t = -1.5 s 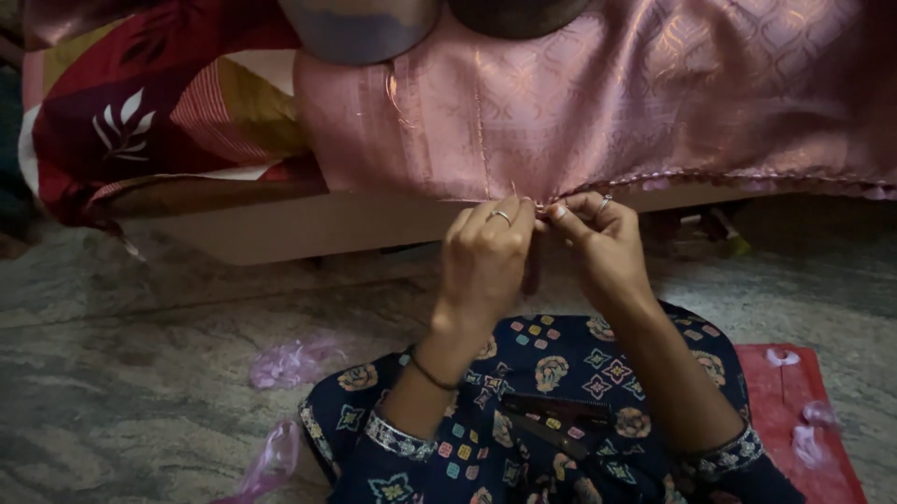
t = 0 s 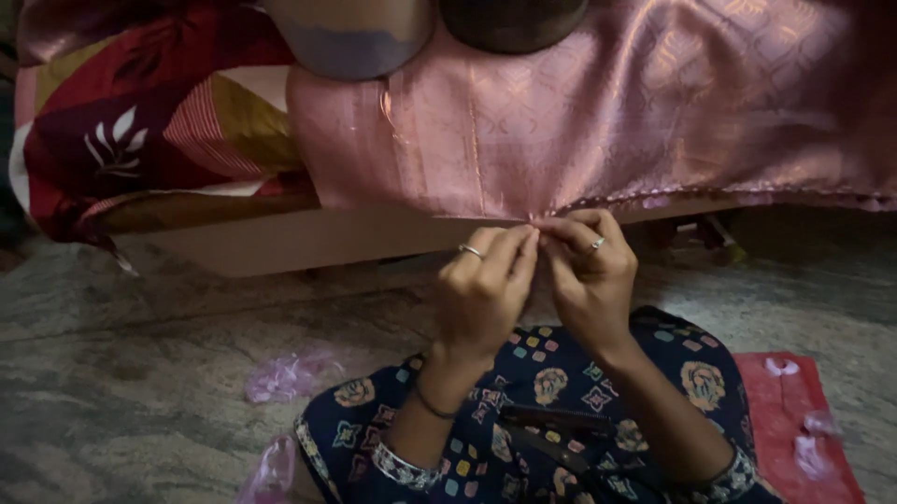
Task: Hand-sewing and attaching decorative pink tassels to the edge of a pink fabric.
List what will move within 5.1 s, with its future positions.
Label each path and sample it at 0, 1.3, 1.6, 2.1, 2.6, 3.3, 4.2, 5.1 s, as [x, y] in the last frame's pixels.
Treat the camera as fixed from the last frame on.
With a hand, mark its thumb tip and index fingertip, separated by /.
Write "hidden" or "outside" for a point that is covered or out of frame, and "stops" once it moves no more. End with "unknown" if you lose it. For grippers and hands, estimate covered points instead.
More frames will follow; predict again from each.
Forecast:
large black-handled scissors: [572, 459] [572, 459] [572, 459] [572, 459] [572, 459] [572, 459] [592, 453] [667, 409]
pink thread bundle: [540, 273] [543, 278] [549, 279] [539, 278] [540, 296] [553, 279] [533, 255] [522, 240]
pink silk fabric: [589, 123] [598, 129] [607, 130] [608, 130] [614, 135] [670, 119] [656, 110] [680, 113]
left hand: [531, 233]/[524, 227] [534, 232]/[526, 225] [533, 234]/[526, 227] [529, 234]/[527, 233] [530, 233]/[563, 224] [506, 216]/[525, 222] [510, 226]/[512, 220] [508, 222]/[513, 220]
right hand: [548, 235]/[543, 217] [556, 228]/[557, 207] [550, 229]/[545, 212] [556, 236]/[551, 231] [585, 207]/[576, 202] [571, 218]/[563, 219] [610, 462]/[599, 446] [683, 462]/[677, 452]

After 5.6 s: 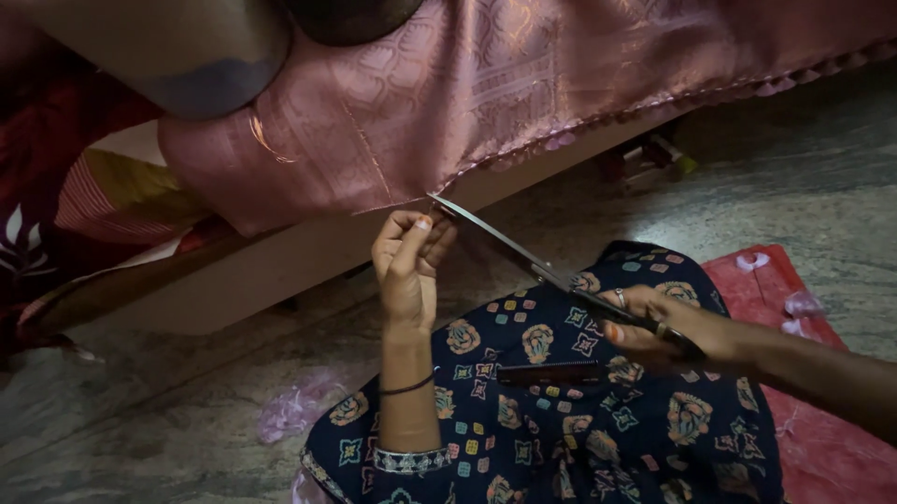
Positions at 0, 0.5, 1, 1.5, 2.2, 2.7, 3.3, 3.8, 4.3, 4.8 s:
large black-handled scissors: [575, 291] [591, 262] [618, 194] [586, 187] [590, 184] [664, 424] [609, 447] stops
pink thread bundle: [451, 241] [459, 240] [466, 244] [473, 258] [479, 264] [461, 272] [491, 325] [628, 331] [598, 318] [598, 318]
pink silk fabric: [491, 84] [502, 68] [502, 60] [506, 58] [506, 62] [459, 87] [459, 87] [459, 87] [459, 87] [453, 109]
left hand: [422, 220]/[422, 220] [433, 205]/[429, 194] [443, 209]/[459, 204] [449, 219]/[469, 224] [453, 215]/[463, 227] [433, 231]/[450, 227] [407, 266]/[421, 258] [401, 272]/[409, 264] [403, 272]/[402, 269] [420, 207]/[440, 204]
right hand: [610, 330]/[622, 339] [628, 301]/[646, 311] [664, 253]/[681, 225] [632, 240]/[654, 206] [632, 242]/[651, 204] [711, 452]/[685, 428] [527, 333]/[525, 339] [721, 369]/[724, 367] [630, 239]/[633, 226] [603, 117]/[586, 123]

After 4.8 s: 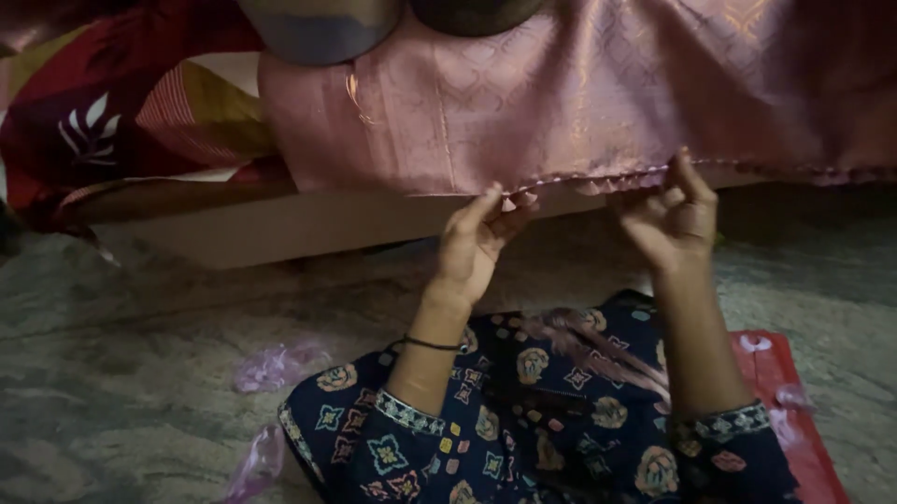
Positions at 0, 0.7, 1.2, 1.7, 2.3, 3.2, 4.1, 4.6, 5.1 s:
pink thread bundle: [596, 353] [596, 353] [596, 353] [596, 353] [596, 353] [527, 286] [509, 248] [496, 254] [513, 248]
pink silk fabric: [561, 98] [594, 88] [599, 89] [603, 87] [599, 98] [579, 95] [574, 95] stops
left hand: [484, 190]/[504, 192] [533, 195]/[532, 192] [519, 194]/[521, 196] [507, 194]/[509, 181] [535, 190]/[536, 187] [487, 181]/[488, 179] [492, 188]/[495, 181] [490, 183]/[495, 188] [490, 188]/[496, 192]
right hand: [688, 150]/[667, 152] [713, 158]/[712, 157] [663, 159]/[656, 159] [564, 206]/[567, 195] [704, 424]/[718, 406] [508, 228]/[503, 218] [510, 205]/[508, 197] [504, 212]/[513, 198] [516, 217]/[544, 188]

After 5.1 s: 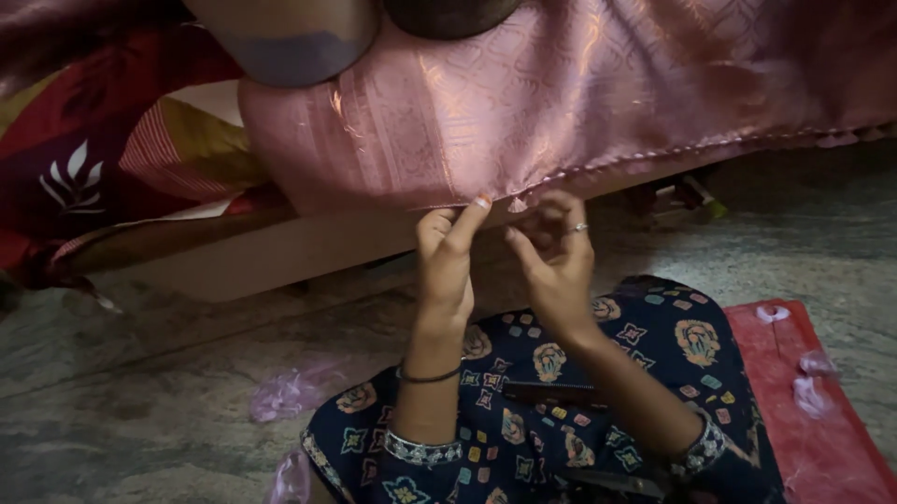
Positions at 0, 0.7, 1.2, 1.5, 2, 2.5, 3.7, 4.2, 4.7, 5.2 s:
pink thread bundle: [512, 259] [502, 268] [495, 252] [488, 242] [480, 251] [477, 233] [484, 48] [502, 200] [514, 308] [492, 254]
pink silk fabric: [554, 101] [561, 105] [554, 80] [548, 70] [544, 73] [545, 75] [559, 90] [551, 102] [543, 95] [552, 97]
left hand: [481, 202]/[488, 205] [481, 207]/[490, 212] [461, 190]/[482, 194] [459, 175]/[481, 201] [451, 184]/[473, 196] [462, 215]/[468, 189] [455, 221]/[485, 203] [473, 213]/[481, 201] [475, 215]/[458, 218] [476, 217]/[463, 231]
right hand: [511, 229]/[537, 197] [503, 230]/[505, 227] [493, 197]/[488, 196] [492, 189]/[485, 196] [484, 200]/[476, 203] [473, 180]/[467, 167] outside unknown

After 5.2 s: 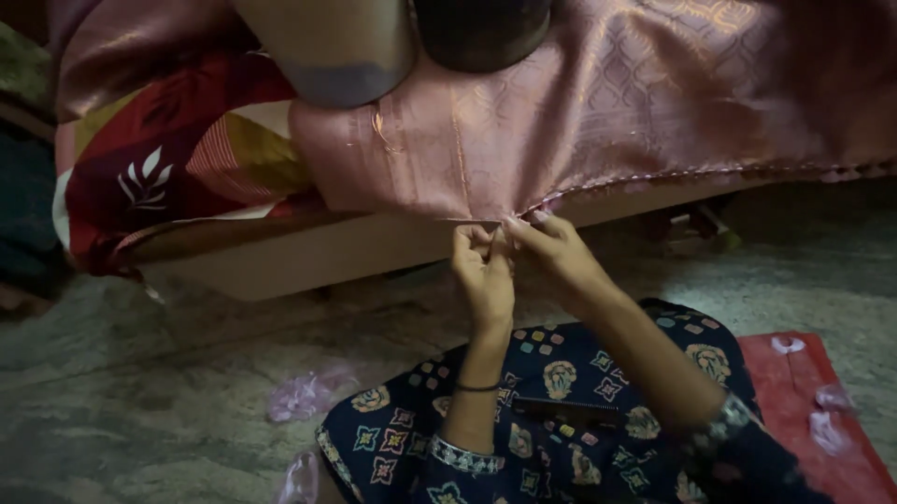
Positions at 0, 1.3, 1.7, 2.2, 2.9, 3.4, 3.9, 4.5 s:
dark comb: [566, 413] [554, 408] [568, 362] [597, 271] [618, 282] [550, 393] stops
pink thread bundle: [516, 266] [506, 246] [524, 265] [503, 249] [512, 263] [517, 246] [517, 245] [489, 245]
pink silk fabric: [582, 119] [572, 115] [577, 116] [571, 113] [593, 111] [598, 88] [592, 82] [590, 86]
left hand: [502, 229]/[490, 242] [504, 209]/[520, 213] [505, 208]/[517, 209] [503, 205]/[517, 211] [507, 218]/[520, 220] [511, 227]/[525, 218] [508, 222]/[524, 219] [513, 224]/[510, 221]
right hand: [512, 222]/[501, 221] [547, 374]/[548, 368] [582, 246]/[551, 218] [584, 255]/[571, 248] [574, 267]/[558, 255] [541, 250]/[527, 232] [519, 237]/[508, 245] [478, 218]/[477, 196]

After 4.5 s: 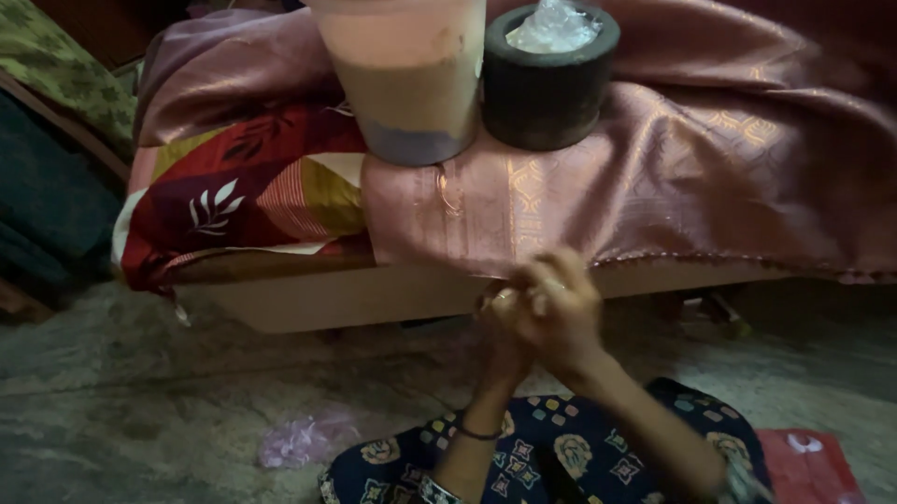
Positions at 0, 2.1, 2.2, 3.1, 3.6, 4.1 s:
pink thread bundle: [519, 315] [531, 315] [532, 314] [528, 315] [545, 325] [550, 312]
left hand: [544, 298]/[540, 294] [534, 287]/[533, 286] [533, 285]/[533, 284] [531, 288]/[528, 287] [550, 291]/[560, 290] [554, 299]/[558, 297]
right hand: [517, 291]/[519, 271] [721, 489]/[699, 490] [734, 434]/[715, 437] unknown

